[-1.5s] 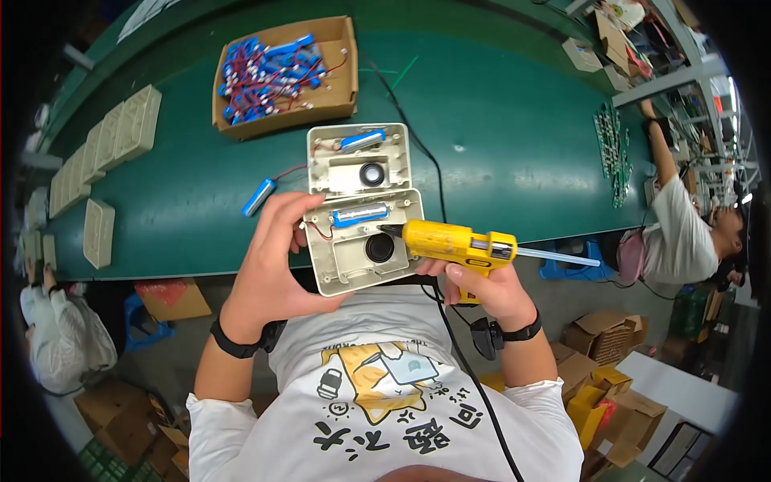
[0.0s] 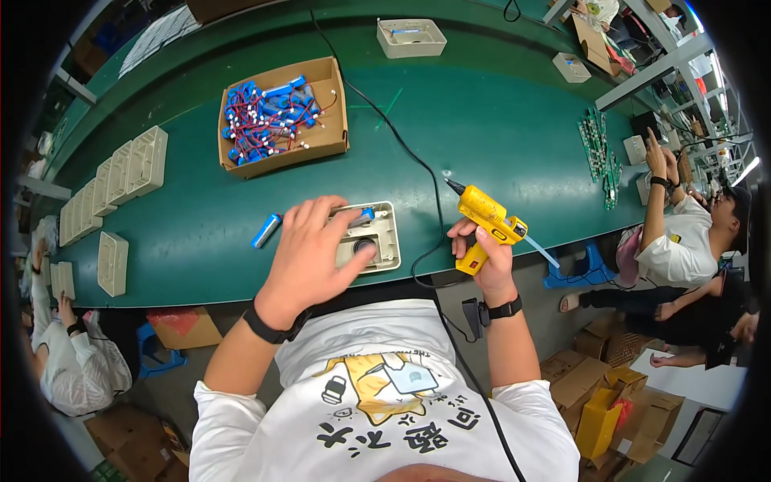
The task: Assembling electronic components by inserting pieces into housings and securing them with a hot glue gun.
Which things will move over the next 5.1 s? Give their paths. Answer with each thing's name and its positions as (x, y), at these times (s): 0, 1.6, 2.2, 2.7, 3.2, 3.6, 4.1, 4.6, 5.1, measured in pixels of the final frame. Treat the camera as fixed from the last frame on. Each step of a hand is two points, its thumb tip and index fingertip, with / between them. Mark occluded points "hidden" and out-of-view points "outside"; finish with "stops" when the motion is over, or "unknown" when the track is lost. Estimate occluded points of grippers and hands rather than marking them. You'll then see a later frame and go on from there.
yellow hot glue gun: (488, 217) (426, 238) (408, 253) (415, 247) (423, 247) (418, 245) (432, 235) (445, 252) (418, 258)
beige plastic housing: (359, 239) (355, 241) (355, 241) (355, 241) (355, 241) (355, 241) (361, 241) (371, 261) (354, 255)
blue battery with wires: (359, 217) (317, 232) (348, 223) (344, 224) (352, 228) (345, 227) (349, 230) (357, 249) (347, 237)
left hand: (363, 254)/(357, 213) (319, 239)/(319, 222) (352, 241)/(352, 227) (345, 239)/(343, 226) (348, 240)/(348, 227) (337, 239)/(343, 228) (352, 247)/(351, 223) (371, 290)/(365, 246) (349, 313)/(350, 246)
right hand: (479, 231)/(463, 230) (407, 257)/(411, 249) (406, 268)/(415, 268) (407, 263)/(418, 263) (412, 260)/(418, 258) (412, 258)/(416, 249) (423, 251)/(425, 233) (433, 268)/(433, 253) (408, 274)/(408, 273)

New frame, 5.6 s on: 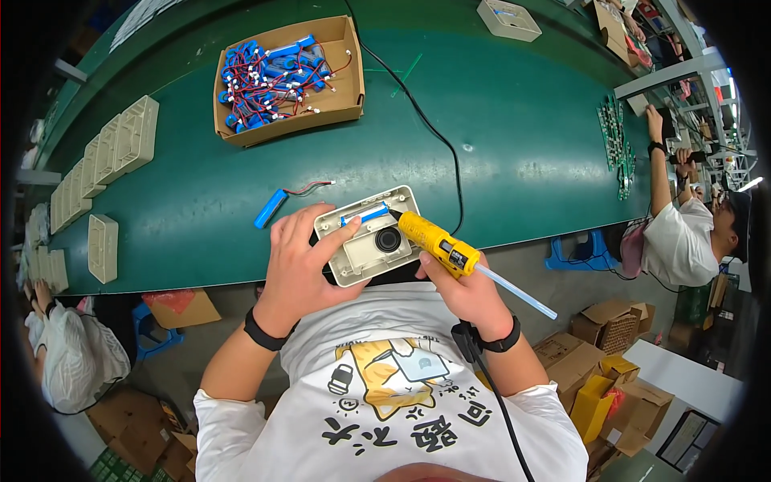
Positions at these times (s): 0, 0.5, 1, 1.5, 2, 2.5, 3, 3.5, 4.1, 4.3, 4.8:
yellow hot glue gun: (437, 242) (442, 246) (390, 243) (404, 237) (405, 238) (394, 242) (538, 226) (503, 225) (497, 172) (494, 172) (489, 170)
beige plastic housing: (370, 235) (371, 237) (362, 240) (350, 242) (346, 248) (347, 242) (483, 100) outside stops
blue battery with wires: (365, 216) (363, 217) (348, 220) (337, 222) (338, 225) (345, 221) (464, 85) outside hidden hidden hidden
blue battery with wires: (270, 208) (270, 208) (270, 208) (270, 208) (270, 208) (270, 208) (270, 208) (270, 208) (160, 210) (113, 220) (139, 213)
beige plastic housing: (102, 248) (102, 248) (102, 248) (102, 248) (102, 248) (102, 248) (102, 248) (102, 248) (102, 248) (95, 256) (164, 221)
left hand: (358, 279)/(359, 224) (357, 278)/(352, 230) (364, 276)/(344, 237) (367, 274)/(336, 245) (367, 275)/(340, 239) (363, 270)/(333, 238) (452, 137)/(428, 85) (334, 145)/(337, 115) (153, 219)/(151, 212) (117, 233)/(114, 230) (138, 219)/(130, 219)
right hand: (420, 257)/(418, 249) (427, 263)/(426, 255) (382, 266)/(387, 257) (389, 257)/(395, 248) (391, 258)/(396, 252) (391, 264)/(391, 249) (532, 241)/(510, 241) (500, 237)/(479, 239) (493, 181)/(475, 184) (491, 182)/(474, 184) (487, 180)/(470, 183)

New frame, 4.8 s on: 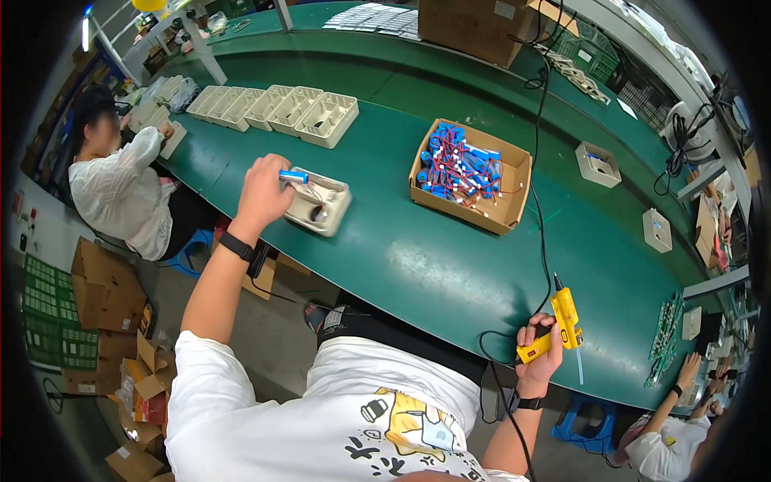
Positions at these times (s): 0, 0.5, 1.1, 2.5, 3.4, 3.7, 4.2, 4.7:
yellow hot glue gun: (564, 319) (547, 324) (461, 288) (485, 316) (488, 323) stops
blue battery with wires: (293, 176) (352, 229) (360, 239) (433, 281) (450, 283) stops
beige plastic housing: (313, 200) (403, 256) (442, 292) (446, 296) (443, 299) stops
left hand: (288, 178)/(282, 173) (368, 233)/(352, 229) (370, 249)/(356, 248) (442, 287)/(432, 278) (447, 289)/(431, 278) (441, 276)/(429, 265) (429, 284)/(434, 269) (430, 284)/(436, 268)
right hand: (559, 326)/(546, 322) (541, 337)/(527, 334) (450, 300)/(460, 291) (473, 325)/(479, 326) (476, 331)/(480, 331) (473, 330)/(474, 330) stops

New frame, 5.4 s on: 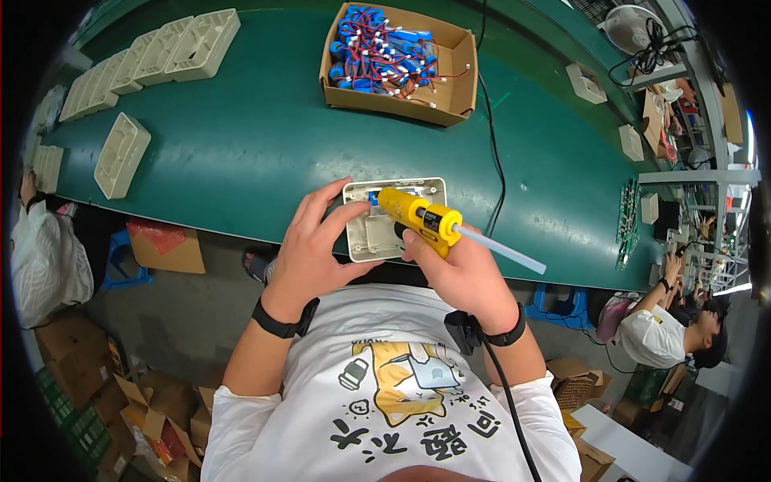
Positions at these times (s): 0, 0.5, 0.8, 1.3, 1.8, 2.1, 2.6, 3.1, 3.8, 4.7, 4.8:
yellow hot glue gun: (418, 216) (418, 216) (425, 215) (427, 221) (430, 206) (428, 209) (447, 222) (561, 245) (562, 236) stops
blue battery with wires: (388, 195) (379, 197) (384, 197) (393, 194) (384, 196) (381, 195) (391, 199) (535, 104) hidden hidden hidden
beige plastic housing: (395, 219) (383, 220) (378, 221) (377, 223) (378, 224) (377, 226) (411, 226) (558, 122) (578, 34) stops
beige plastic housing: (122, 155) (122, 155) (122, 155) (122, 155) (122, 155) (122, 155) (122, 155) (122, 155) (122, 155) (258, 53) (249, 55)
left hand: (373, 257)/(365, 204) (373, 255)/(368, 211) (372, 253)/(368, 212) (372, 253)/(368, 212) (371, 253)/(366, 214) (370, 255)/(364, 217) (371, 254)/(355, 219) (525, 139)/(519, 99) (209, 86)/(194, 65) (261, 36)/(222, 30) (238, 42)/(211, 39)
right hand: (406, 240)/(406, 230) (404, 239)/(406, 231) (410, 236)/(410, 235) (412, 246)/(414, 238) (413, 228)/(416, 216) (414, 232)/(416, 218) (440, 244)/(432, 232) (557, 253)/(543, 246) (558, 240)/(544, 236) stops

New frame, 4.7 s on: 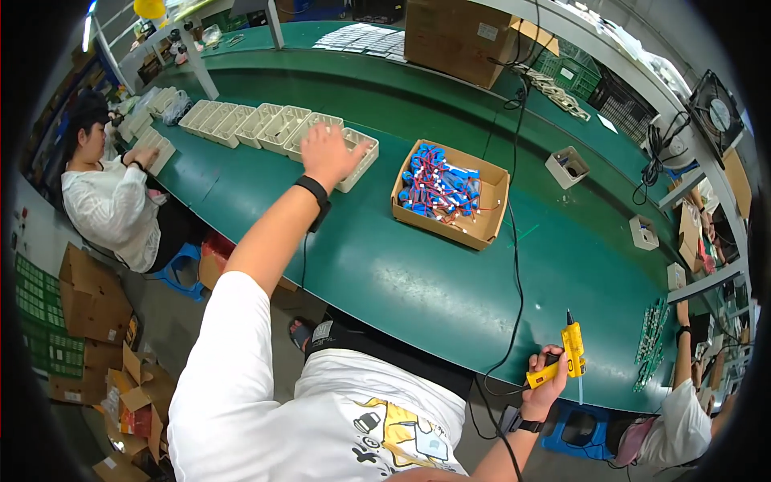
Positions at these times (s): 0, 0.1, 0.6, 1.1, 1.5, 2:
beige plastic housing: (354, 160) (347, 159) (361, 178) (389, 256) (455, 268) (455, 268)
beige plastic housing: (311, 133) (309, 132) (314, 192) (366, 312) (429, 326) (429, 326)
left hand: (359, 147)/(331, 131) (341, 145)/(321, 133) (336, 178)/(339, 179) (369, 278)/(370, 276) (469, 205)/(476, 205) (458, 179)/(465, 169)

